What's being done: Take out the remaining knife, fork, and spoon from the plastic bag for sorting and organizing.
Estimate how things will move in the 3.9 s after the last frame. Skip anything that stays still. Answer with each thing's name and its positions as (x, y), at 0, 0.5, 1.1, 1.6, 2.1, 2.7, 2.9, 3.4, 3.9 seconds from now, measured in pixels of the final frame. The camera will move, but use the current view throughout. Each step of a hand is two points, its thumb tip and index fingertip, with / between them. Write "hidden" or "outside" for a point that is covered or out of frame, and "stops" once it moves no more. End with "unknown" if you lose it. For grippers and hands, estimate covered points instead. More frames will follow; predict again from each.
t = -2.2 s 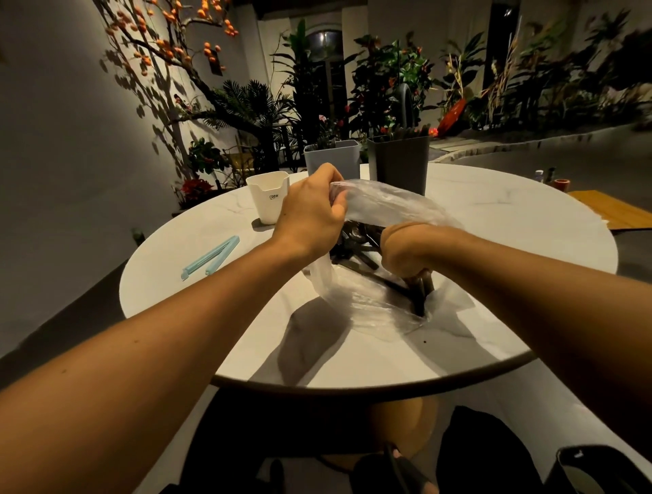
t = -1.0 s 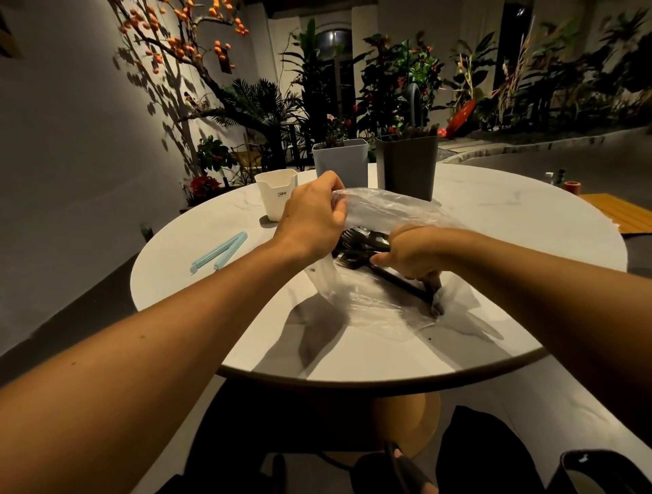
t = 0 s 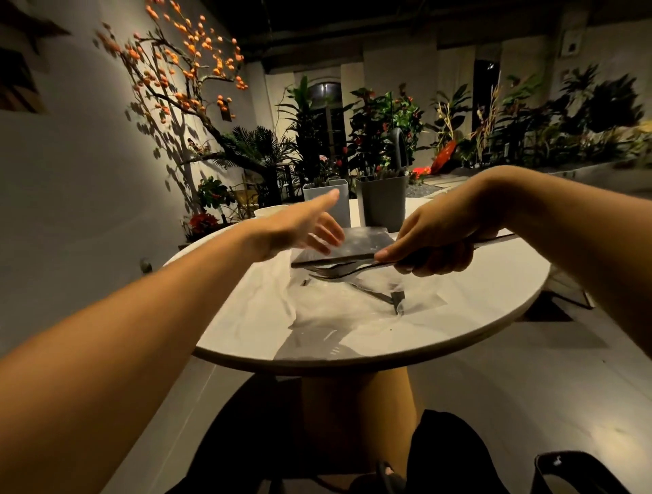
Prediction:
small bunch of black forks: (372, 264) (340, 210) (303, 190) (309, 223) (301, 228) (300, 230) (298, 229) (293, 223) (322, 225)
black plastic knives: (357, 259) (331, 203) (303, 187) (324, 238) (325, 240) (334, 224) (332, 229) (330, 215) (359, 230)
left hand: (335, 193)/(341, 243) (315, 170)/(324, 207) (319, 187)/(333, 192) (315, 211)/(323, 219) (315, 219)/(326, 224) (308, 224)/(320, 226) (305, 221)/(318, 222) (304, 216)/(316, 218) (333, 227)/(343, 234)
right hand: (376, 262)/(418, 267) (335, 204)/(361, 227) (309, 204)/(309, 214) (325, 236)/(312, 232) (337, 245)/(341, 250) (352, 225)/(351, 222) (351, 226)/(350, 223) (352, 208)/(352, 204) (351, 200)/(345, 211)

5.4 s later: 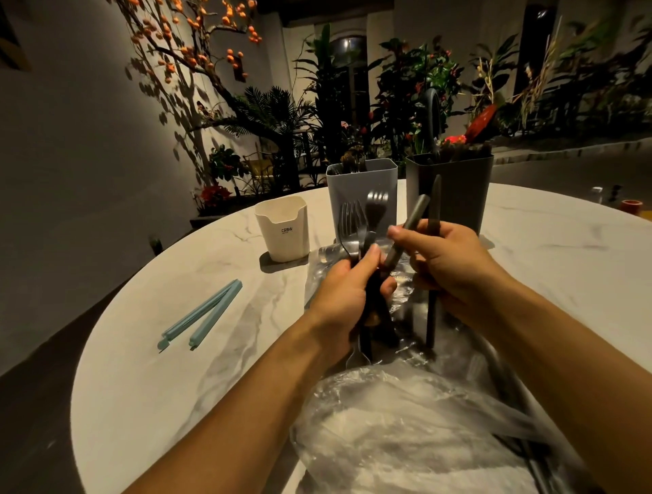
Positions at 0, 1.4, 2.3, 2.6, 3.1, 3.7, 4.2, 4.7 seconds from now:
small bunch of black forks: (364, 255) (334, 257) (375, 268) (350, 261) (309, 251) (334, 254) (359, 263) (362, 228)
black plastic knives: (433, 255) (375, 247) (413, 225) (423, 224) (373, 288) (427, 231) (423, 236) (421, 199)
small clear plastic spoon: (358, 351) (336, 349) (347, 358) (350, 361) (360, 337) (371, 247) (391, 250) (408, 210)
left hand: (379, 244)/(394, 265) (353, 245)/(359, 265) (388, 278)/(391, 283) (360, 244)/(376, 260) (304, 226)/(329, 242) (336, 232)/(366, 246) (384, 250)/(395, 270) (408, 225)/(400, 245)
right hand: (390, 228)/(389, 240) (372, 260)/(371, 257) (380, 244)/(391, 253) (378, 225)/(384, 239) (334, 335)/(337, 310) (383, 241)/(378, 247) (383, 230)/(381, 248) (409, 195)/(373, 200)

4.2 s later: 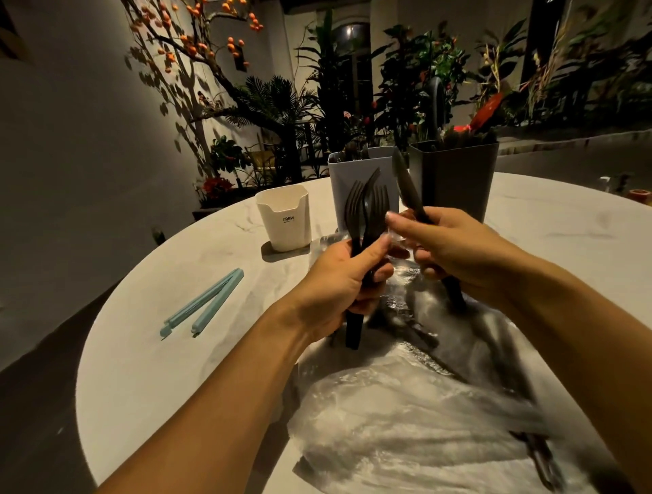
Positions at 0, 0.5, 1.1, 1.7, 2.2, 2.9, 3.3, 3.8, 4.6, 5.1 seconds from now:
small bunch of black forks: (361, 250) (363, 214) (408, 170) (426, 46) (423, 74) (405, 106) (396, 115) (326, 137) (332, 139) (333, 159)
black plastic knives: (425, 222) (423, 185) (461, 122) (481, 50) (459, 73) hidden hidden hidden hidden hidden
small clear plastic spoon: (392, 236) (410, 196) (434, 142) (445, 16) (433, 55) (416, 90) (415, 101) (352, 139) (359, 144) (364, 148)
left hand: (385, 236)/(397, 257) (410, 211)/(402, 232) (446, 157)/(438, 181) (477, 37)/(472, 37) (446, 61)/(446, 81) (429, 88)/(437, 113) (412, 104)/(417, 118) (334, 125)/(342, 139) (347, 121)/(350, 135) (332, 106)/(344, 163)
right hand: (385, 217)/(383, 235) (411, 180)/(374, 186) (448, 101)/(442, 106) (465, 52)/(462, 46) (450, 78)/(448, 72) (447, 82)/(443, 87) (406, 85)/(400, 99) (360, 126)/(362, 122) (353, 107)/(348, 95) (350, 115)/(343, 106)

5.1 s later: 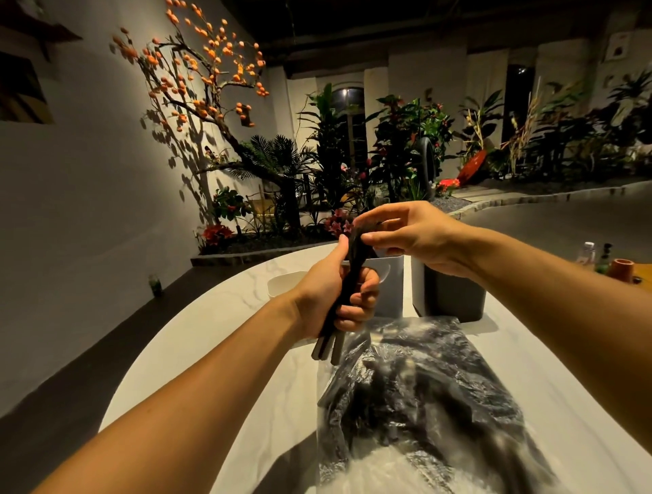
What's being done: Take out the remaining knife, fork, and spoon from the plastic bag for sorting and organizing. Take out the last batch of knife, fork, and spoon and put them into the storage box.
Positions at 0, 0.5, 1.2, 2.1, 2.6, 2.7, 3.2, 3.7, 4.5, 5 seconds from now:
small bunch of black forks: (348, 280) (361, 259) (379, 225) hidden hidden hidden hidden hidden hidden hidden
small clear plastic spoon: (377, 275) (323, 211) (358, 197) (299, 240) (287, 260) (290, 268) hidden hidden hidden hidden
left hand: (347, 235)/(359, 291) (346, 224)/(349, 231) (372, 218)/(377, 215) (308, 258)/(295, 240) (286, 263)/(285, 260) (289, 271)/(288, 270) (268, 275)/(289, 267) (318, 301)/(327, 298) (383, 391)/(378, 399) (394, 451)/(402, 414)
right hand: (363, 242)/(356, 230) (373, 215)/(367, 213) (375, 195)/(369, 190) (300, 242)/(298, 239) (283, 260)/(287, 257) (287, 269)/(290, 265) (296, 264)/(294, 267) (323, 302)/(322, 311) (461, 480)/(431, 478) (480, 455)/(434, 424)

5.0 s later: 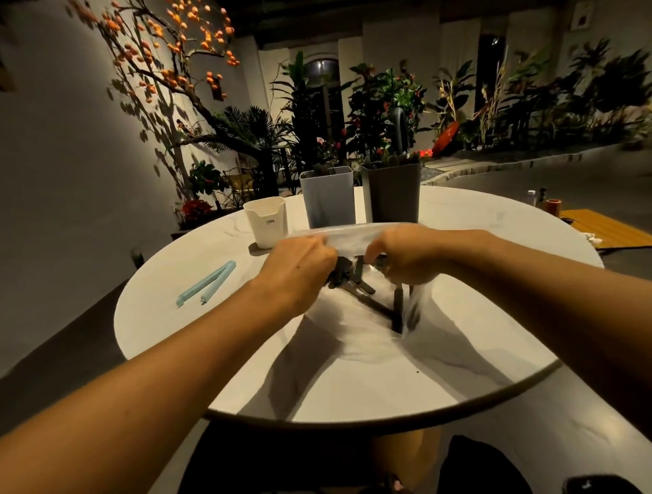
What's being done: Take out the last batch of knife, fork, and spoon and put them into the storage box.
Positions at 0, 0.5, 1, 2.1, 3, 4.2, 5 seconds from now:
clear plastic bag: (367, 290) (356, 293) (356, 303) (361, 295) (367, 287) (366, 300) (369, 312)
bundle of dark knives and forks: (372, 290) (355, 286) (365, 285) (404, 316) (406, 320) (401, 326) (442, 347)
left hand: (331, 269)/(338, 250) (324, 274)/(330, 235) (318, 266)/(326, 254) (360, 322)/(377, 279) (339, 330)/(343, 311) (327, 311)/(338, 311) (341, 306)/(336, 306)
right hand: (387, 268)/(361, 262) (353, 283)/(355, 276) (342, 290)/(335, 274) (391, 294)/(381, 291) (388, 319)/(396, 312) (378, 305)/(383, 313) (398, 322)/(396, 339)

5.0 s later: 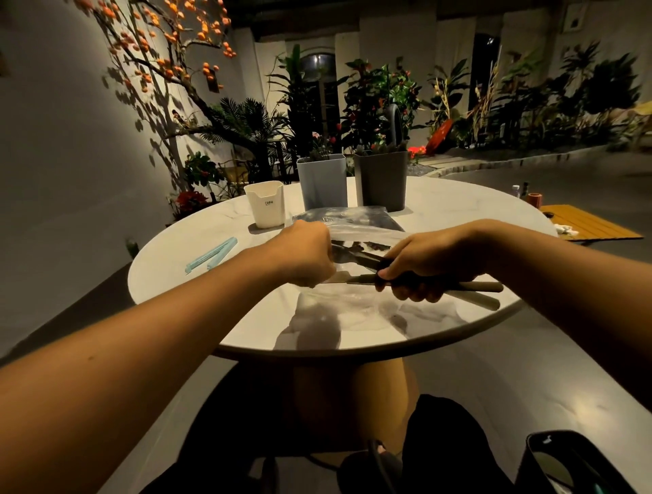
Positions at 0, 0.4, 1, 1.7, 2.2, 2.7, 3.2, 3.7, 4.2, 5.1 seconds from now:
clear plastic bag: (357, 275) (358, 276) (369, 275) (356, 256) (354, 275) stops
bundle of dark knives and forks: (407, 275) (422, 261) (436, 276) (419, 268) (431, 278) (418, 264) (377, 190) (329, 121) (343, 185) (355, 210)
left hand: (332, 264)/(328, 266) (326, 208)/(336, 218) (388, 258)/(390, 250) (432, 292)/(429, 293) (399, 260)/(402, 257) (306, 165)/(327, 203) (310, 121)/(338, 164) (355, 101)/(344, 117) (362, 190)/(355, 186) (379, 203)/(362, 193)
right hand: (379, 277)/(378, 292) (406, 268)/(402, 288) (415, 283)/(411, 300) (393, 258)/(396, 284) (392, 274)/(399, 294) (403, 270)/(397, 293) (357, 181)/(359, 201) (317, 144)/(321, 149) (332, 203)/(329, 200) (336, 225)/(335, 215)

